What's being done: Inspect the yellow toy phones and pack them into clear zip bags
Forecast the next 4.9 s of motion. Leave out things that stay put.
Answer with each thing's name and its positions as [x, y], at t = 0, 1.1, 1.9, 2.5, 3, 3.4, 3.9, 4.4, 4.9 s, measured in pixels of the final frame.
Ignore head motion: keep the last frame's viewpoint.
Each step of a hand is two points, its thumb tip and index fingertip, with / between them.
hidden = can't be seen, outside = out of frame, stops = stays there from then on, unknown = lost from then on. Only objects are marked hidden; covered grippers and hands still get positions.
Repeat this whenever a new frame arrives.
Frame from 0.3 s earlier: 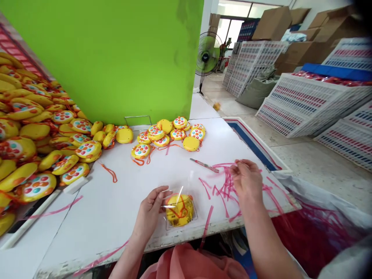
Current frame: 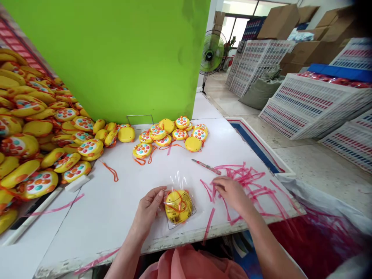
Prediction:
yellow toy phone in clear bag: [178, 206] [188, 225] [188, 221] [187, 223] [187, 228] [191, 233] [194, 233] [267, 128] hidden
left hand: [164, 191]/[167, 189] [169, 211]/[178, 207] [173, 212]/[170, 217] [174, 204]/[178, 202] [169, 209]/[175, 201] [165, 218]/[168, 225] [178, 217]/[173, 224] [213, 233]/[198, 189] [256, 223]/[247, 185]
right hand: [221, 181]/[217, 177] [208, 200]/[207, 203] [210, 194]/[193, 193] [194, 201]/[194, 202] [204, 203]/[198, 197] [209, 206]/[209, 208] [213, 210]/[206, 216] [290, 183]/[297, 171] [247, 211]/[257, 181]

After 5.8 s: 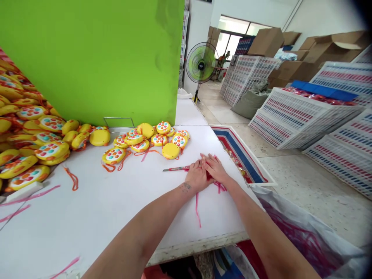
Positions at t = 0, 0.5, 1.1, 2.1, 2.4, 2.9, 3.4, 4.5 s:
bunch of pink peel-off strips: [209, 174] [210, 187] [187, 210] [158, 198] [176, 186] [147, 221] [143, 213] [145, 238]
left hand: [217, 179]/[208, 160] [211, 185]/[212, 171] [190, 196]/[191, 195] [180, 193]/[176, 202] [168, 177]/[167, 189] [152, 164]/[155, 174] [123, 160]/[126, 169] [149, 193]/[145, 207]
right hand: [203, 164]/[200, 155] [209, 190]/[207, 177] [174, 228]/[193, 194] [167, 175]/[170, 185] [188, 166]/[194, 178] [162, 225]/[161, 223] [152, 214]/[156, 207] [144, 254]/[143, 234]

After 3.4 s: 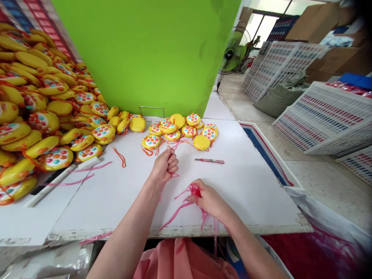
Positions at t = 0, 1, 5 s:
bunch of pink peel-off strips: [195, 192] [210, 207] hidden
left hand: [171, 145]/[173, 154] [204, 176]/[198, 187] [155, 200]/[163, 193]
right hand: [192, 196]/[195, 191] [208, 223]/[196, 209] [211, 167]/[207, 160]

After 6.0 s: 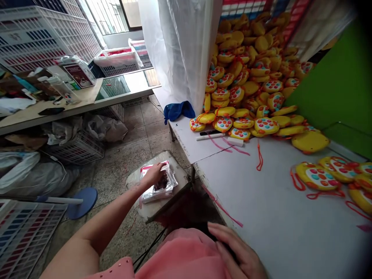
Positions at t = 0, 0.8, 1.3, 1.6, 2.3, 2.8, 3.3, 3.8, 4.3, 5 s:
left hand: [165, 171]/[168, 166] [165, 196]/[170, 186] [163, 203]/[165, 194] [171, 196]/[168, 186] [163, 189]/[168, 183] [167, 192]/[168, 185] [164, 193]/[168, 187] [168, 178]/[169, 176] [170, 173]/[170, 169] [170, 167]/[169, 165]
right hand: [219, 247]/[208, 234] [176, 233]/[175, 224] [170, 196]/[170, 187] [172, 192]/[172, 186] [175, 188]/[175, 186] [174, 190]/[175, 185] [175, 181]/[170, 185] [167, 182]/[167, 184] [167, 184]/[168, 186] [169, 187]/[170, 192]

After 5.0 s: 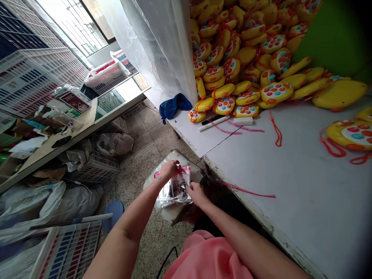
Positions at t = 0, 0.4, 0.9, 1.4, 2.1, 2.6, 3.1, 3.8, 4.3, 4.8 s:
stack of clear bags: [175, 187] [176, 185] [259, 237] hidden hidden hidden hidden hidden hidden hidden
left hand: [180, 166]/[178, 164] [166, 160]/[170, 159] [221, 204]/[222, 182] outside outside outside outside outside outside outside
right hand: [184, 186]/[186, 191] [193, 189]/[192, 194] [272, 218]/[272, 224] outside outside outside outside unknown

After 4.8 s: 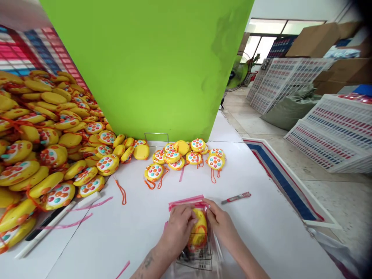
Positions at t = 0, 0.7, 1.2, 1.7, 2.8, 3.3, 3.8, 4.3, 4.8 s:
yellow toy phone: [198, 229] [198, 243] [200, 246] [202, 241] [201, 240] [204, 240] [222, 216] hidden hidden
clear self-seal bag: [199, 240] [197, 238] [199, 241] [202, 236] [201, 235] [204, 240] [224, 216] hidden hidden
yellow toy phone: [216, 162] [216, 162] [216, 162] [216, 162] [216, 162] [216, 162] [216, 162] [214, 161] [209, 186]
pink peel-off strip: hidden [193, 204] [191, 204] [236, 208] hidden hidden hidden hidden hidden
left hand: [194, 220]/[197, 223] [189, 211]/[187, 216] [194, 216]/[201, 212] [188, 212]/[190, 210] [190, 216]/[191, 213] [185, 219]/[185, 223] [194, 218]/[191, 220] [193, 220]/[194, 215] [193, 215]/[192, 211]
right hand: [207, 209]/[201, 200] [212, 207]/[209, 196] [195, 213]/[185, 200] [253, 209]/[250, 206] [210, 216]/[208, 215] [220, 219]/[216, 220] [240, 202]/[239, 195] [215, 162]/[220, 150] [215, 194]/[205, 177]

